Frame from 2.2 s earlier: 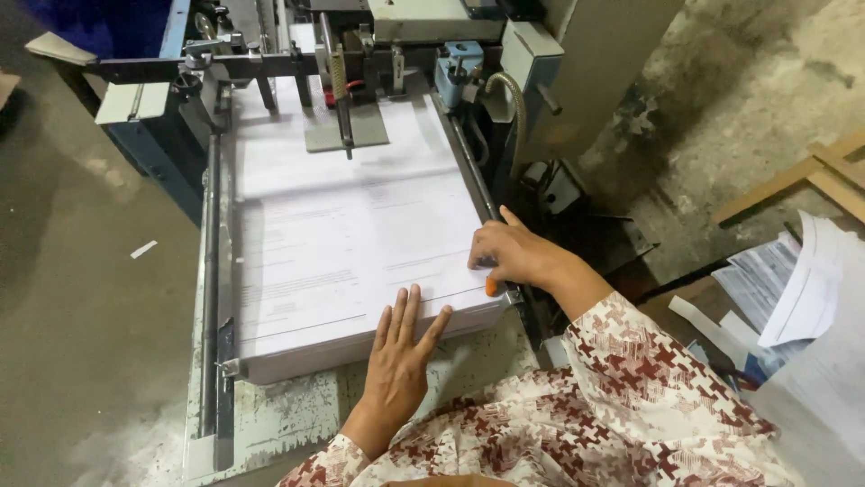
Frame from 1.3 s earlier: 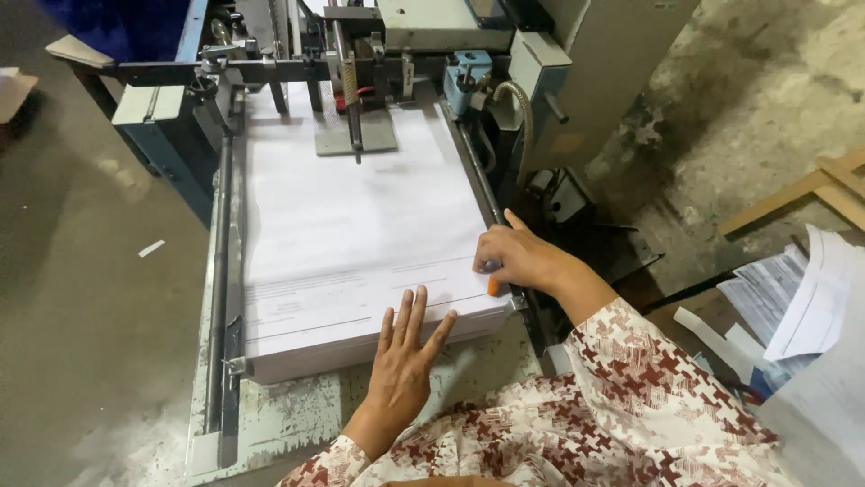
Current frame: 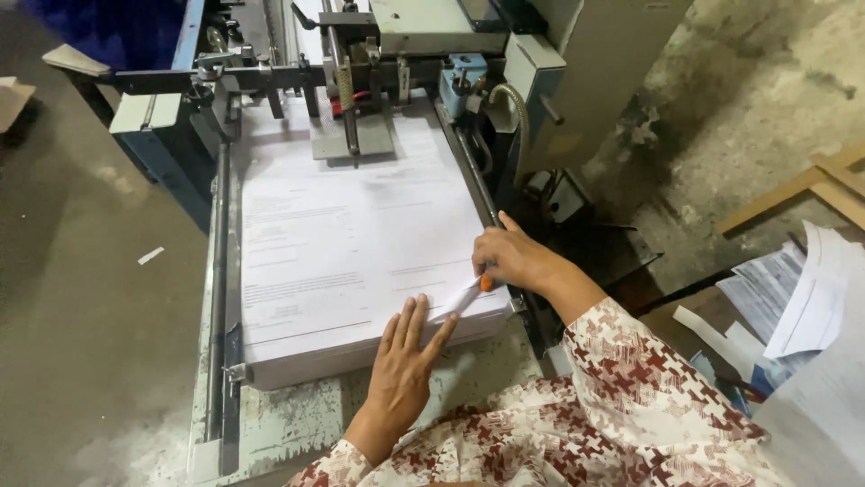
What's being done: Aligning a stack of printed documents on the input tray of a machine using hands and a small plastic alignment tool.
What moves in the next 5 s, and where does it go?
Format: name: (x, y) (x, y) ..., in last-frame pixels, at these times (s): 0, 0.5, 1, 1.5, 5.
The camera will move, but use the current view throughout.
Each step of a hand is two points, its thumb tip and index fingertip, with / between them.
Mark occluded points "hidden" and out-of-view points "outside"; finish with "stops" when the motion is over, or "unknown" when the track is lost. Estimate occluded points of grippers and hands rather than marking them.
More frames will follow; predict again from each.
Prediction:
right hand: (484, 279)/(485, 282) (481, 282)/(484, 282) (483, 282)/(484, 282) (482, 279)/(485, 282) outside

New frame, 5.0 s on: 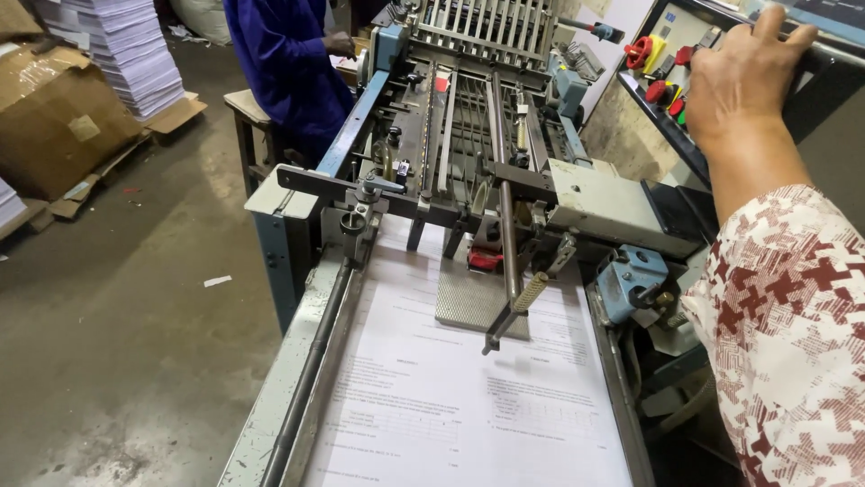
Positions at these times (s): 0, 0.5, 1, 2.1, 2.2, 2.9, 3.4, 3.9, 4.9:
small orange plastic tool: hidden hidden (613, 328) outside outside outside outside outside outside
right hand: (701, 78)/(709, 83) (699, 76)/(704, 84) (629, 315)/(622, 278) outside outside outside outside outside outside

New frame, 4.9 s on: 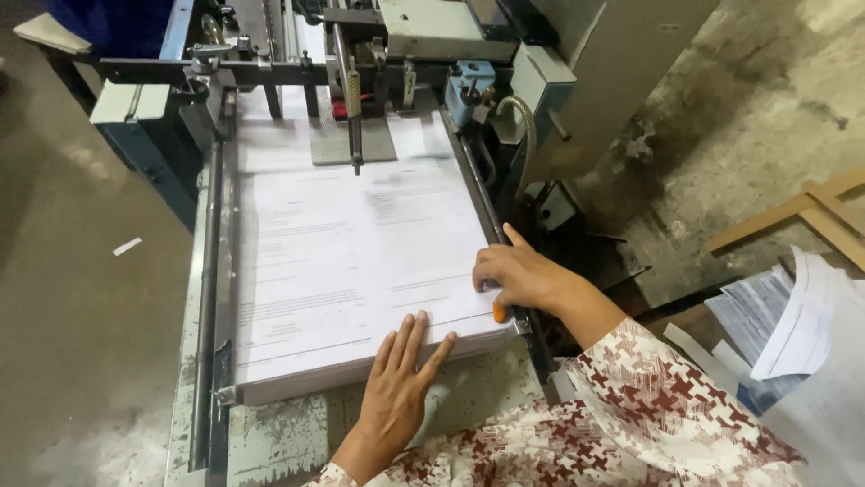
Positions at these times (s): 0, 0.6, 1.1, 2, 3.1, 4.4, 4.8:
left hand: (399, 388)/(451, 335) (401, 383)/(454, 334) (400, 383)/(455, 336) (399, 383)/(455, 333) (401, 385)/(460, 334) (405, 382)/(462, 332) (409, 372)/(463, 333)
right hand: (495, 317)/(485, 296) (493, 306)/(491, 297) (493, 308)/(489, 298) (497, 313)/(488, 298) (494, 306)/(492, 299) (492, 299)/(489, 299) (492, 293)/(493, 298)

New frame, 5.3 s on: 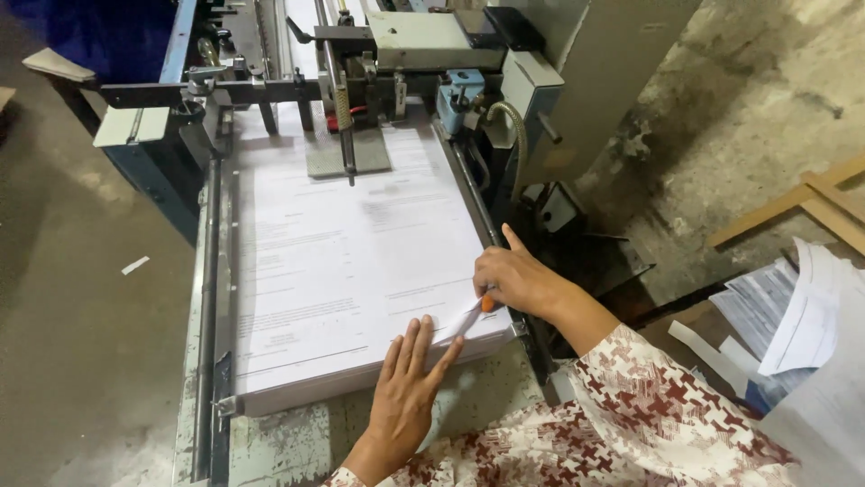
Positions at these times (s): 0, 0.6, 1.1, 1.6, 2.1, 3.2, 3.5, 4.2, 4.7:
small orange plastic tool: (487, 303) (492, 307) (493, 309) (490, 309) (490, 309) (496, 316) (487, 306) (497, 318) (495, 315)
right hand: (486, 300)/(487, 302) (490, 306)/(485, 303) (490, 306)/(487, 303) (489, 306)/(488, 305) (488, 303)/(484, 303) (493, 318)/(485, 305) (486, 304)/(488, 304) (494, 323)/(489, 306) (491, 316)/(484, 303)

